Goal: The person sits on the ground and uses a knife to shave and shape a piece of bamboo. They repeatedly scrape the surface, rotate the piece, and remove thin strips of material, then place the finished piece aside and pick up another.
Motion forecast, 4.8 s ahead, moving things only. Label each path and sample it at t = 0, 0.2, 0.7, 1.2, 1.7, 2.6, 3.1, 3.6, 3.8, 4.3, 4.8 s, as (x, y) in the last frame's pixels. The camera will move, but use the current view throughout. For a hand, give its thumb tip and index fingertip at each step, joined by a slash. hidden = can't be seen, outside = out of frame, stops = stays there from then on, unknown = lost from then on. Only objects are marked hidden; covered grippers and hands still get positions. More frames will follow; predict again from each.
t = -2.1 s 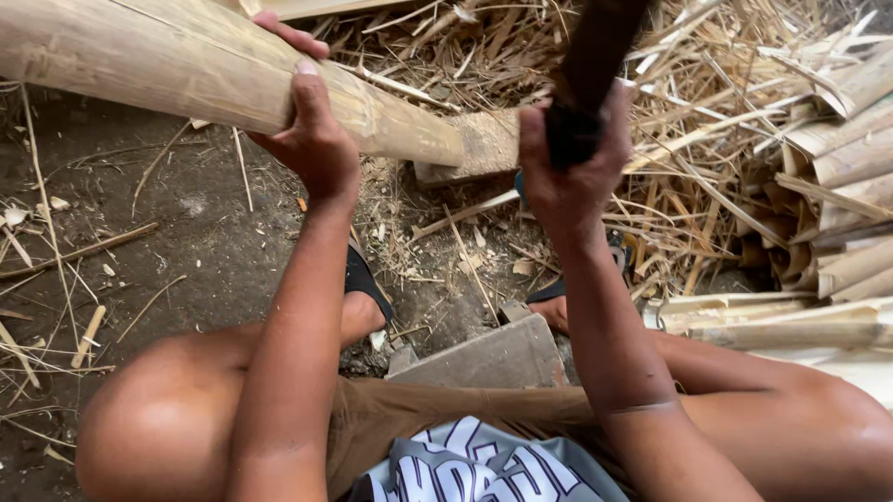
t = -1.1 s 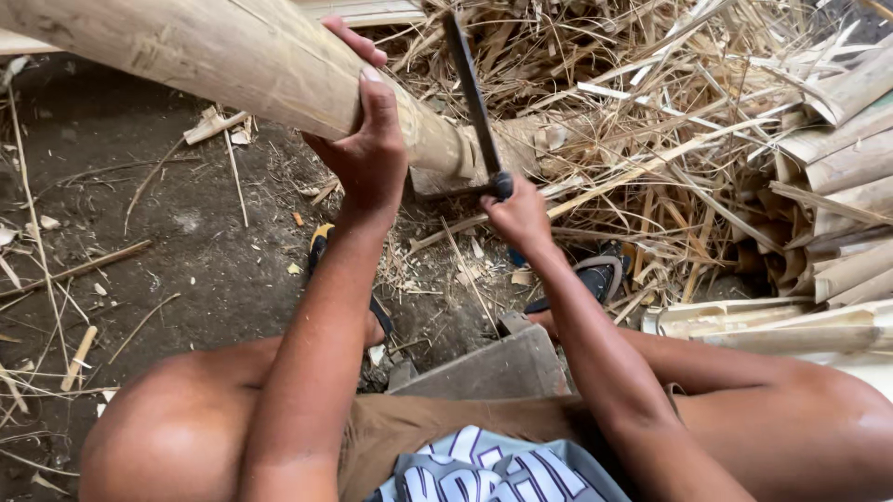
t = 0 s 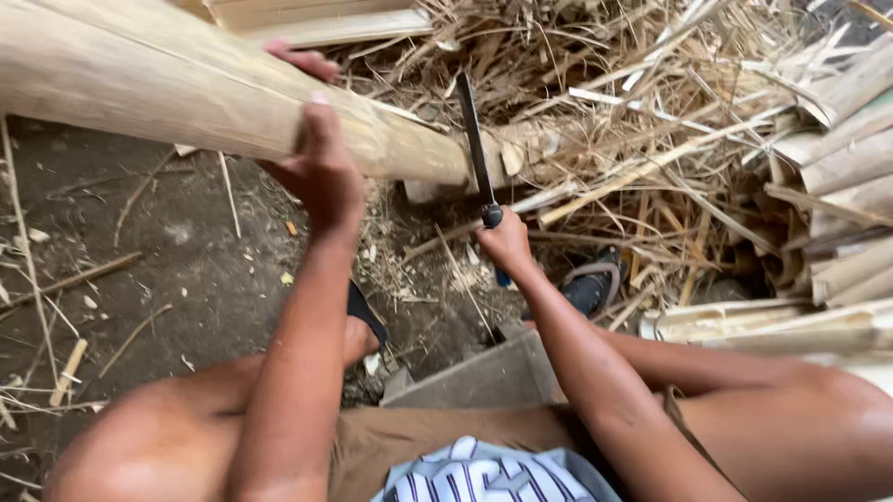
machete with black and blue handle: (484, 179) (489, 156) (497, 161) (498, 191) (500, 201) (483, 212) (417, 255) (437, 189) (363, 222) (414, 210) (471, 170)
wide split bamboo piece: (251, 100) (222, 103) (250, 89) (344, 214) (356, 221) (256, 186) (204, 268) (179, 242) (183, 241) (183, 191) (172, 105)
left hand: (324, 86)/(264, 35) (297, 86)/(230, 38) (320, 95)/(296, 79) (343, 226)/(339, 250) (426, 211)/(417, 162) (245, 161)/(87, 26) (218, 287)/outside (210, 262)/outside (189, 260)/outside (158, 192)/outside outside/(55, 135)
right hand: (480, 219)/(488, 213) (489, 203)/(496, 201) (491, 216)/(495, 218) (482, 233)/(490, 239) (479, 241)/(485, 244) (484, 276)/(501, 262) (435, 316)/(448, 297) (462, 280)/(469, 256) (448, 312)/(453, 293) (444, 289)/(452, 263) (476, 240)/(477, 231)

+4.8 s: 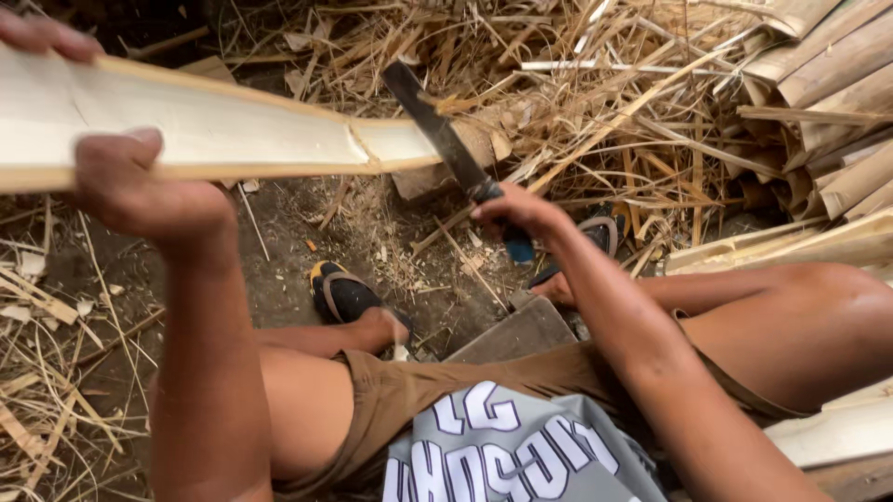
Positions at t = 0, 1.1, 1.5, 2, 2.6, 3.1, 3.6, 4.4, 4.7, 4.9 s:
machete with black and blue handle: (459, 160) (402, 202) (383, 190) (463, 192) (417, 152) (449, 163) (432, 191) (418, 171) (417, 163) (383, 179)
wide split bamboo piece: (216, 132) (289, 204) (270, 184) (243, 162) (216, 149) (222, 148) (230, 139) (223, 140) (225, 144) (217, 139)
left hand: (104, 151)/(144, 164) (230, 233)/(172, 174) (205, 213)/(119, 137) (189, 183)/(73, 84) (142, 146)/(90, 58) (121, 136)/(70, 55) (105, 130)/(65, 48) (102, 153)/(156, 74) (88, 149)/(122, 73) (86, 152)/(111, 68)
right hand: (476, 220)/(477, 213) (435, 245)/(441, 228) (448, 246)/(448, 226) (474, 218)/(475, 206) (448, 218)/(450, 209) (465, 217)/(471, 206) (465, 239)/(466, 225) (452, 227)/(458, 236) (435, 217)/(444, 231) (436, 235)/(443, 238)

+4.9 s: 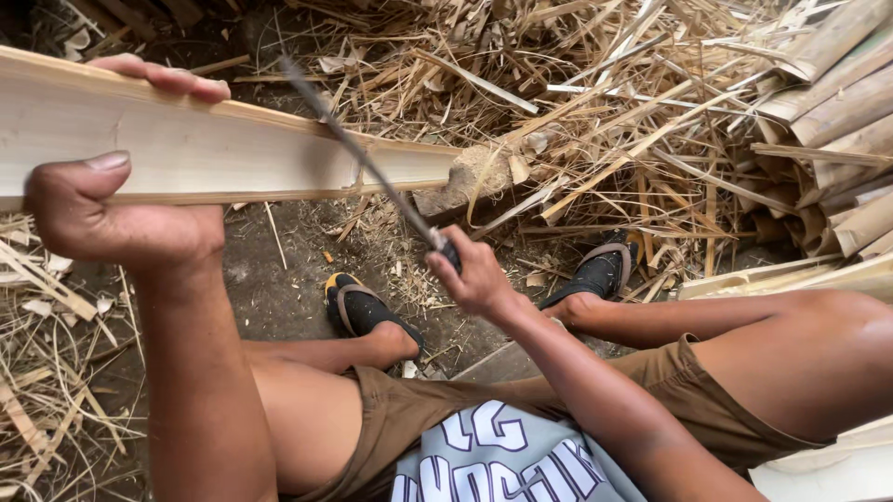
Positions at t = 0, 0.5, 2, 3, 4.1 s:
machete with black and blue handle: (388, 191) (430, 191) (489, 203) (393, 196) (458, 214)
wide split bamboo piece: (223, 151) (210, 132) (203, 144) (226, 113) (198, 137)
left hand: (97, 162)/(126, 83) (82, 128)/(91, 48) (60, 121)/(115, 58) (142, 78)/(43, 57) (128, 82)/(47, 61)
right hand: (438, 247)/(445, 250) (455, 233)/(460, 239) (503, 225)/(512, 234) (425, 265)/(437, 281) (470, 239)/(484, 263)

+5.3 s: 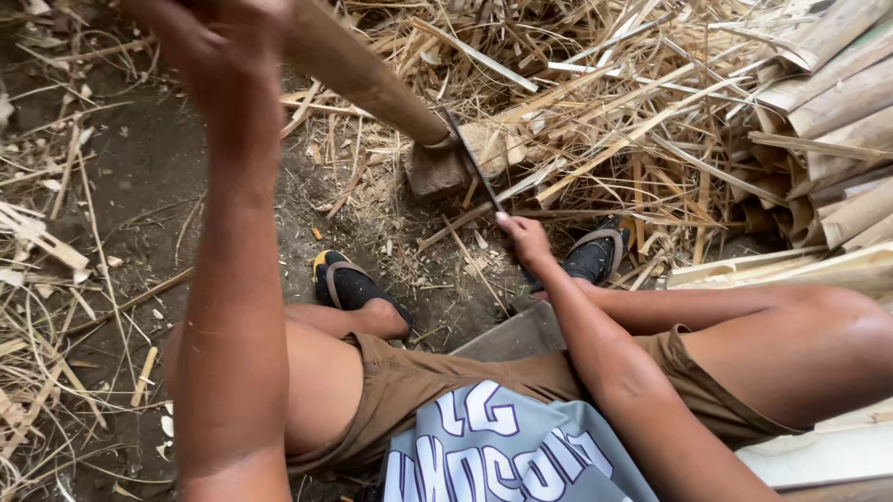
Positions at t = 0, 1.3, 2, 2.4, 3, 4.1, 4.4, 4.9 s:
machete with black and blue handle: (483, 184) (477, 151) (493, 121) (478, 156) (484, 146) (524, 81) (487, 138) (458, 165)
wide split bamboo piece: (335, 59) (295, 101) (294, 96) (297, 81) (299, 79) (278, 77) (258, 79) (255, 86)
left hand: outside (315, 114)/(293, 84) (329, 121)/(299, 94) (344, 115)/(315, 86) (346, 109)/(310, 78) (295, 87)/(259, 56) (298, 91)/(259, 60) (294, 99)/(256, 70)
right hand: (504, 218)/(502, 230) (480, 194)/(488, 188) (484, 159)/(494, 150) (486, 201)/(491, 191) (485, 193)/(490, 184) (481, 112)/(491, 114) (483, 179)/(488, 171) (469, 199)/(472, 192)

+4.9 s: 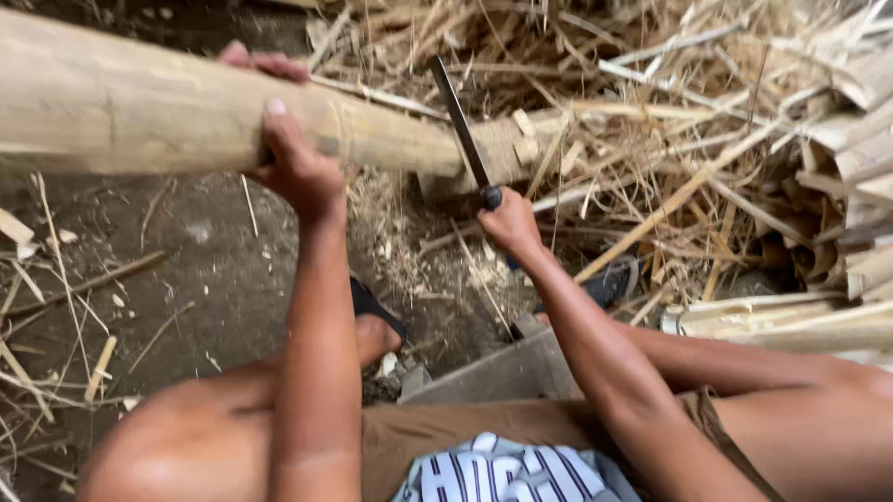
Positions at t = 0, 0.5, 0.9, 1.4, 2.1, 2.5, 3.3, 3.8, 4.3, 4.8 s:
machete with black and blue handle: (474, 160) (471, 148) (499, 97) stops
wide split bamboo piece: (230, 119) (231, 146) (323, 92) outside outside outside stops
narrow split bamboo piece: hidden hidden hidden (877, 474) (877, 474) (877, 474) (850, 419) outside outside (277, 0)
thin bamboo strip: (859, 192) (859, 192) (859, 192) (859, 192) outside outside hidden hidden hidden hidden
left hand: (285, 102)/(235, 54) (281, 122)/(258, 110) (261, 49)/(294, 39) (785, 213)/(768, 199) (852, 241)/(832, 234) (862, 171)/(879, 120) (785, 411)/(810, 402) outside (624, 31)/outside (437, 119)/(377, 81)
right hand: (483, 202)/(487, 194) (486, 198)/(493, 191) (501, 216)/(505, 108) (727, 281)/(835, 232) outside (860, 320)/outside (800, 408)/(870, 454) outside (544, 186)/(551, 197) (455, 174)/(460, 171)

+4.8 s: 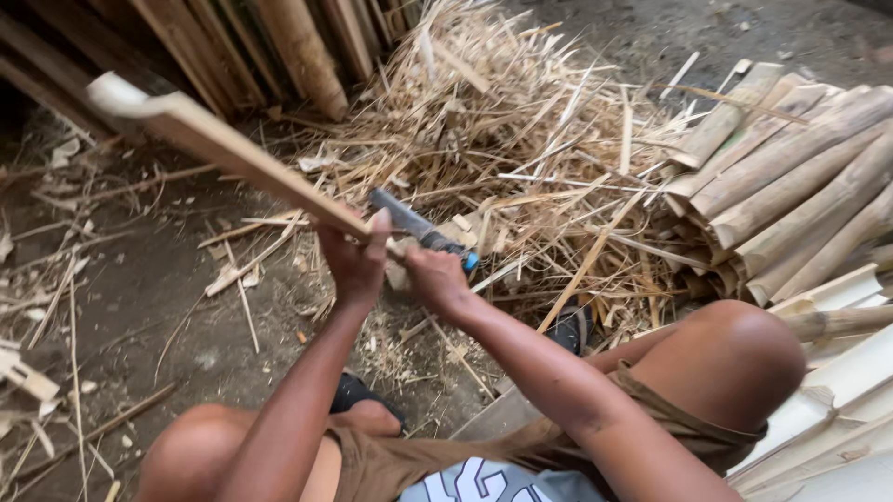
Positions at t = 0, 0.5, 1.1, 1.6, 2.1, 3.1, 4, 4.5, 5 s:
machete with black and blue handle: (421, 229) (421, 229) (428, 233) (400, 221) (415, 272) (407, 229) (406, 242) (447, 263) (452, 275)
narrow split bamboo piece: (279, 179) (311, 192) (291, 199) (306, 194) (342, 232) (322, 200) (306, 205) (275, 205) (278, 230)
left hand: (379, 217)/(341, 207) (350, 201)/(323, 186) (343, 191)/(296, 164) (321, 184)/(283, 152) (314, 181)/(270, 160) (293, 152)/(253, 126) (286, 151)/(240, 130) (240, 179)/(180, 141) (204, 215)/(167, 190)
right hand: (409, 267)/(412, 265) (425, 279)/(435, 288) (459, 272)/(460, 248) (447, 312)/(445, 275) (457, 334)/(454, 308) (440, 298)/(441, 277) (440, 295)/(441, 278) (473, 313)/(475, 305) (462, 318)/(470, 304)

